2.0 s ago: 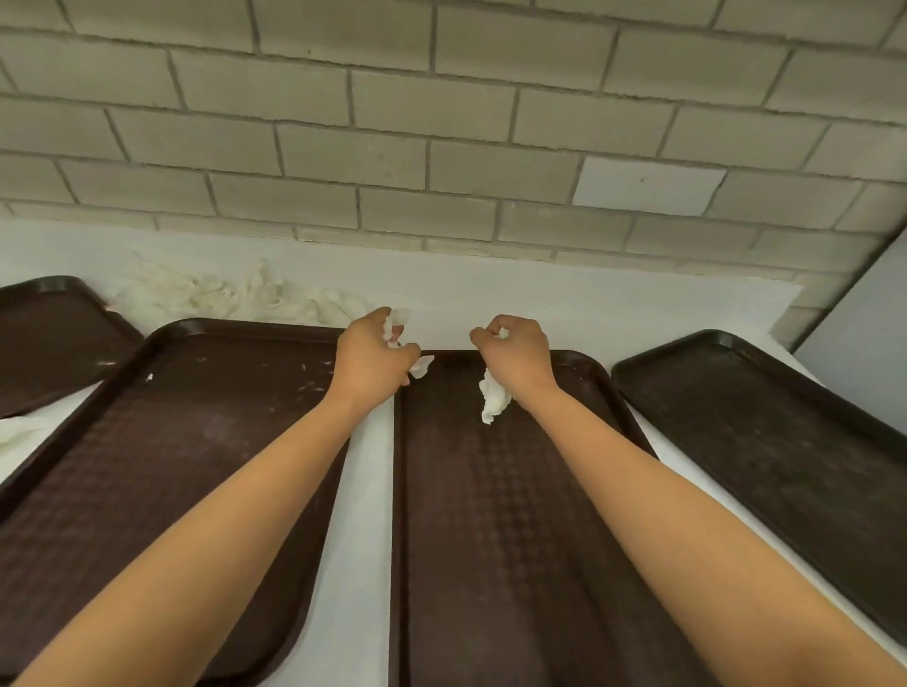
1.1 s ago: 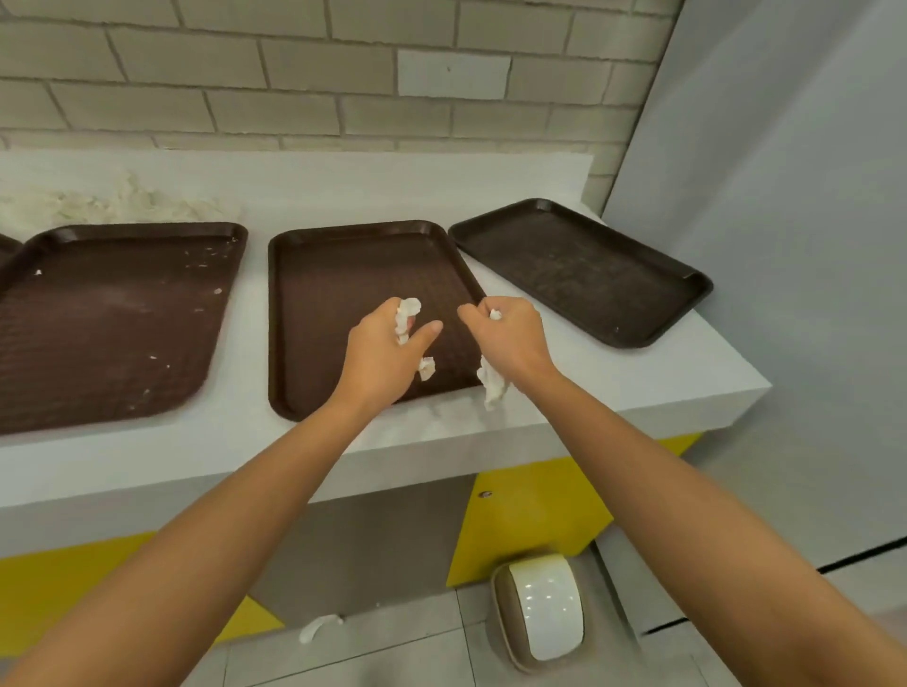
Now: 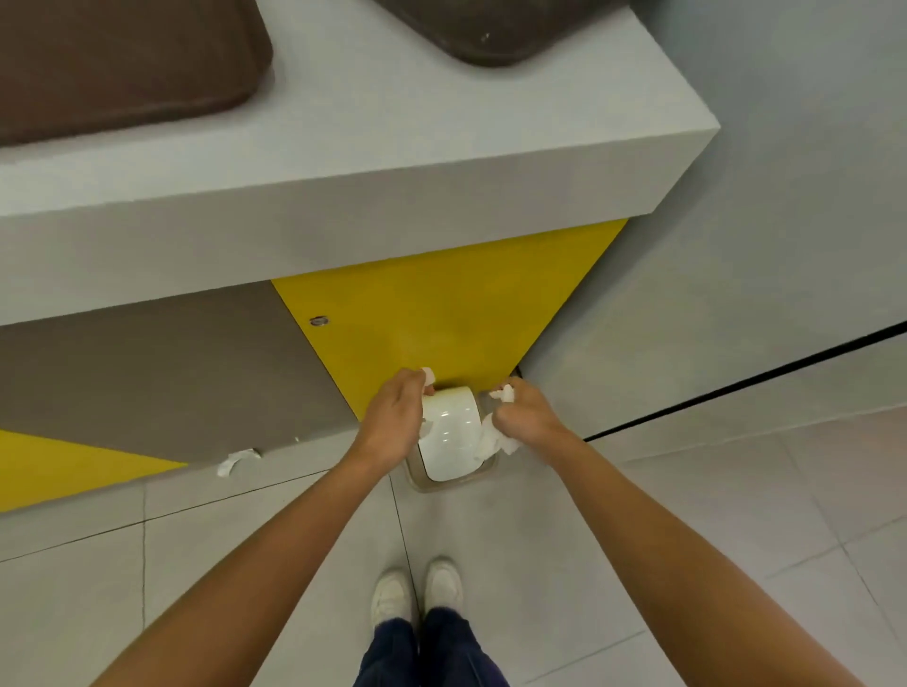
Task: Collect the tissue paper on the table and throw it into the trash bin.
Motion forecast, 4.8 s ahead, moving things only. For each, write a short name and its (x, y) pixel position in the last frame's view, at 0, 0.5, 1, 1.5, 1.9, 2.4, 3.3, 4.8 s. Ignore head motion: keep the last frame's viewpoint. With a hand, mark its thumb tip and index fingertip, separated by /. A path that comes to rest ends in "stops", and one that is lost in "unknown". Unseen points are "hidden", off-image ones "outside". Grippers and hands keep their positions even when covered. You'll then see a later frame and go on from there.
small crumpled white tissue: (427, 390) (431, 429) (453, 452) hidden hidden hidden hidden hidden
crumpled white tissue: (496, 429) (464, 455) (457, 468) hidden hidden hidden hidden hidden
white trash bin swing lid: (451, 433) (451, 433) (444, 410) (442, 413) (443, 413) (448, 437) (448, 437) hidden
left hand: (415, 367)/(436, 385) (428, 427)/(445, 416) (451, 452)/(466, 442) (449, 466)/(463, 451) (449, 464)/(463, 448) (448, 445)/(453, 426) (302, 185)/(298, 139) outside
right hand: (501, 414)/(486, 394) (472, 460)/(459, 448) (453, 453)/(450, 452) (461, 449)/(455, 447) (464, 449)/(461, 447) (468, 431)/(470, 433) (371, 106)/(359, 120) outside

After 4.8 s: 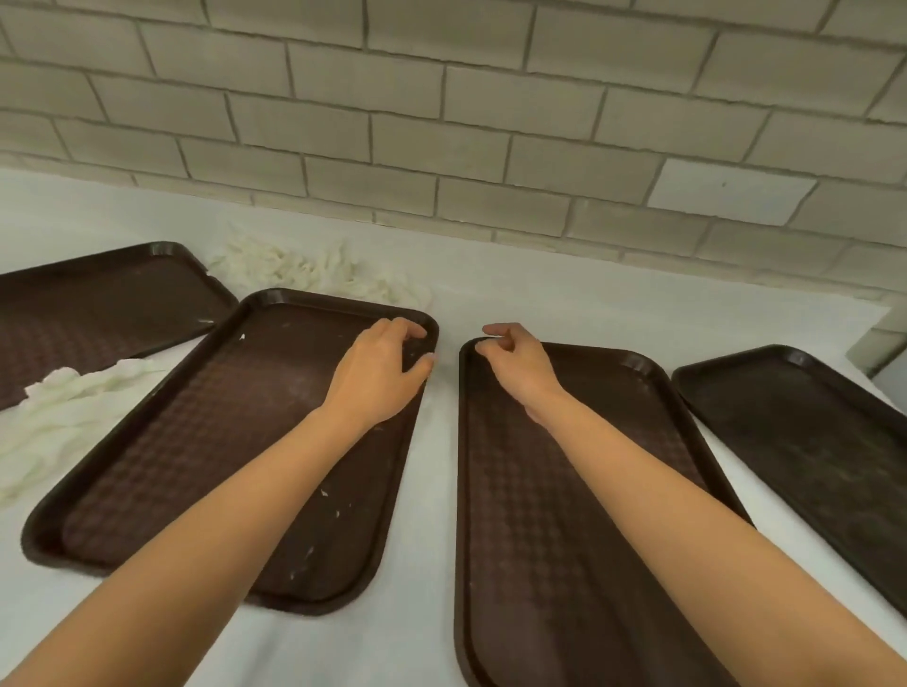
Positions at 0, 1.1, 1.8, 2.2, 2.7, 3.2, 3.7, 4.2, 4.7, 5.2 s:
small white tissue wad: (397, 289) (388, 280) (443, 259) (455, 260) (456, 258) (467, 255) (501, 293) (539, 394) outside outside
long white tissue strip: (361, 282) (361, 282) (361, 282) (394, 303) (398, 273) (398, 259) (433, 338) (449, 438) (571, 684) outside
left hand: (432, 352)/(421, 329) (373, 291)/(367, 274) (400, 298)/(389, 276) (386, 299)/(385, 292) (383, 257)/(387, 247) (393, 256)/(390, 265) (428, 283)/(425, 291) (489, 349)/(462, 399) (665, 635)/outside outside
right hand: (480, 339)/(483, 326) (402, 299)/(412, 282) (450, 249)/(449, 263) (451, 268)/(462, 266) (454, 259)/(458, 265) (456, 251)/(464, 254) (486, 285)/(484, 294) (550, 350)/(525, 400) (699, 601)/(677, 626) outside

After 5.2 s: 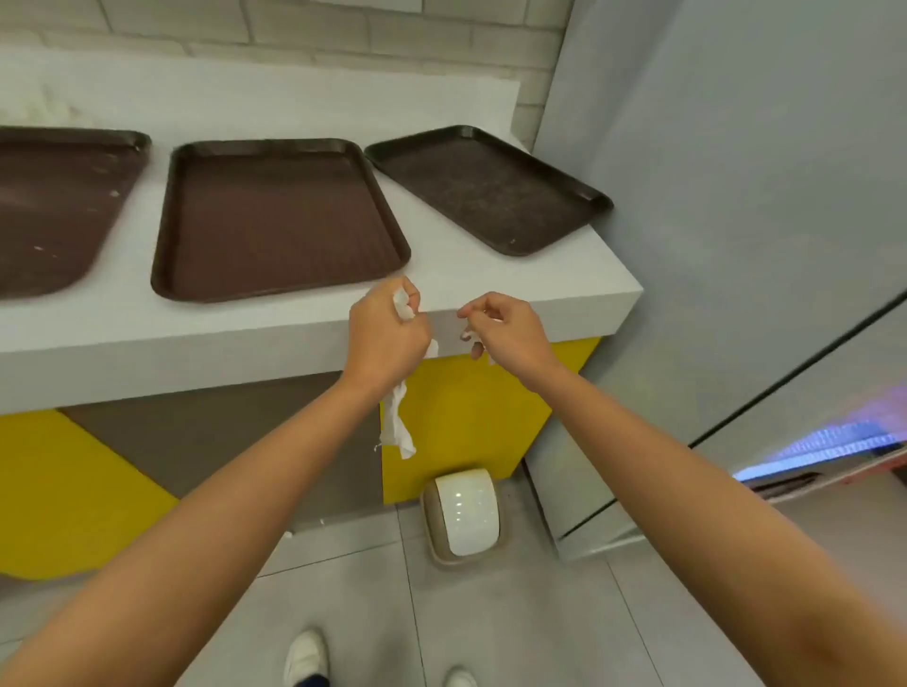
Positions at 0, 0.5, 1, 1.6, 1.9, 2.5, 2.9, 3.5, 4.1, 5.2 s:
small white tissue wad: (469, 337) (539, 474) (511, 527) (483, 534) hidden hidden hidden hidden hidden hidden
long white tissue strip: (398, 390) (475, 477) (465, 515) (475, 518) (488, 527) (475, 548) (476, 546) hidden hidden hidden
white trash bin swing lid: (468, 511) (468, 511) (468, 511) (473, 495) (467, 487) (466, 488) (466, 489) (471, 502) stops
left hand: (412, 319)/(414, 318) (477, 419)/(478, 436) (465, 465)/(462, 482) (480, 505)/(478, 488) (482, 534)/(494, 519) (465, 531)/(469, 531) (470, 537)/(472, 530) (488, 500)/(487, 485) (472, 404)/(461, 378) (88, 213)/(75, 192)
right hand: (470, 313)/(459, 319) (509, 451)/(508, 453) (506, 514)/(503, 516) (480, 540)/(479, 527) (481, 544)/(481, 529) (486, 555)/(484, 534) (485, 555)/(484, 532) (500, 507)/(496, 494) (484, 391)/(475, 382) (143, 203)/(140, 199)

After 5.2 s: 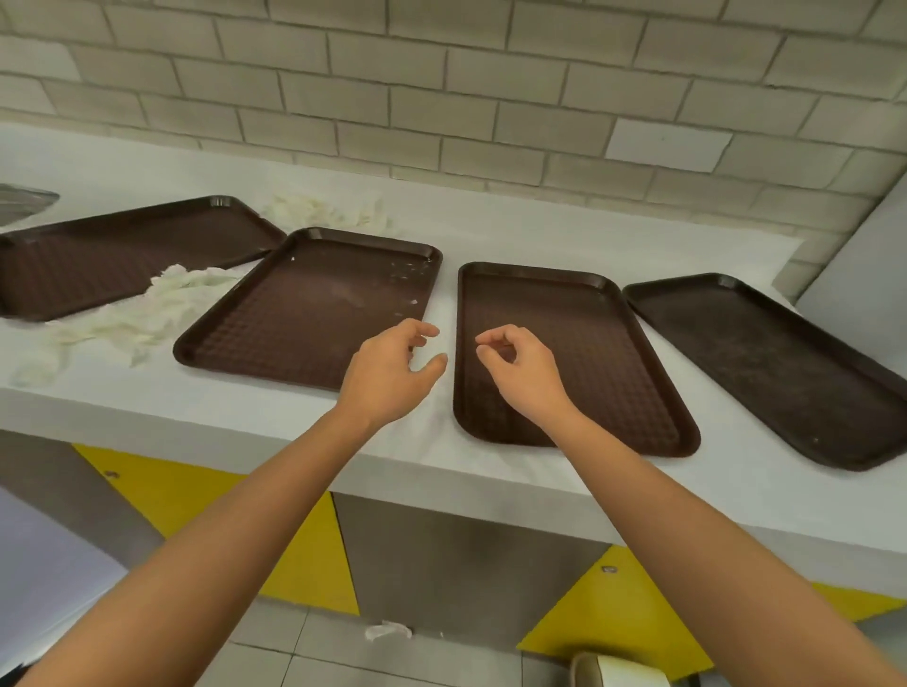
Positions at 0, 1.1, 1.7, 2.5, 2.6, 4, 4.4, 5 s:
torn white tissue piece: (347, 220) (347, 220) (363, 222) (369, 209) (369, 202) (389, 299) (471, 363) (775, 575)
long crumpled white tissue: (376, 218) (376, 218) (376, 223) (391, 201) (388, 195) (462, 301) (539, 369) (862, 574)
left hand: (447, 351)/(435, 326) (344, 214)/(335, 200) (362, 213)/(369, 198) (372, 180)/(367, 200) (375, 173)/(363, 193) (387, 246)/(389, 282) (477, 298)/(457, 346) (788, 498)/(794, 546)
right hand: (481, 343)/(475, 336) (380, 223)/(393, 208) (367, 235)/(379, 216) (396, 190)/(392, 201) (394, 180)/(389, 197) (461, 287)/(463, 273) (529, 329)/(542, 322) (818, 494)/(817, 506)

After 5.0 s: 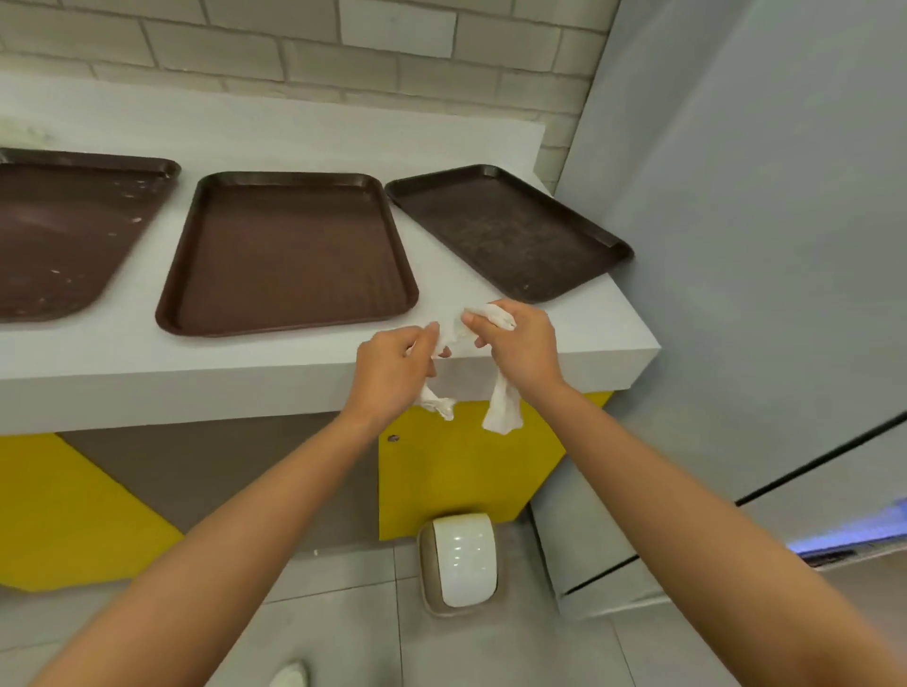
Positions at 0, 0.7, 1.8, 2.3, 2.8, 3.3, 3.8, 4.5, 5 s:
torn white tissue piece: (432, 385) (483, 505) (467, 565) hidden hidden hidden hidden hidden hidden
long crumpled white tissue: (499, 368) (554, 513) (477, 576) hidden hidden hidden hidden hidden hidden
white trash bin swing lid: (465, 559) (465, 559) (465, 543) (466, 534) (466, 534) (467, 554) (467, 554) (467, 554) hidden
left hand: (433, 320)/(444, 359) (483, 483)/(491, 495) (454, 569)/(469, 555) (461, 586)/(466, 569) (456, 572)/(467, 557) (450, 535)/(465, 514) (418, 449)/(419, 421) (128, 312)/(127, 284) (19, 243)/(6, 222)
right hand: (463, 314)/(470, 325) (541, 460)/(528, 473) (476, 583)/(471, 583) (462, 594)/(470, 569) (468, 589)/(473, 564) (485, 541)/(485, 512) (459, 426)/(446, 413) (218, 291)/(199, 282) (113, 239)/(103, 228)

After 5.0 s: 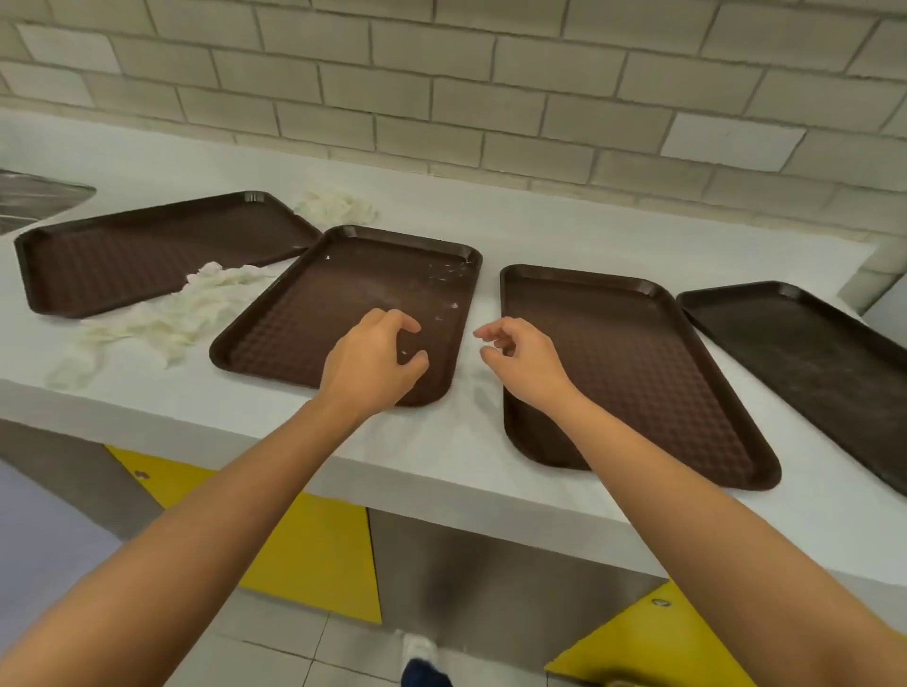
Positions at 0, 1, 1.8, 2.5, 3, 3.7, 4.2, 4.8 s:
twisted white tissue strip: (320, 207) (320, 207) (320, 207) (327, 211) (348, 217) (348, 192) (358, 225) (414, 265)
ruffled white tissue wad: (353, 212) (353, 212) (349, 213) (374, 192) (386, 193) (403, 196) (409, 207) (464, 246)
left hand: (427, 344)/(416, 320) (345, 219)/(341, 207) (339, 207)/(335, 188) (350, 217)/(338, 200) (339, 211)/(342, 208) (350, 170)/(336, 184) (361, 179)/(351, 183) (412, 215)/(402, 220)
right hand: (483, 343)/(474, 330) (384, 235)/(391, 217) (350, 216)/(360, 209) (394, 187)/(379, 182) (395, 178)/(396, 186) (406, 188)/(404, 179) (414, 204)/(412, 188) (472, 243)/(471, 231)

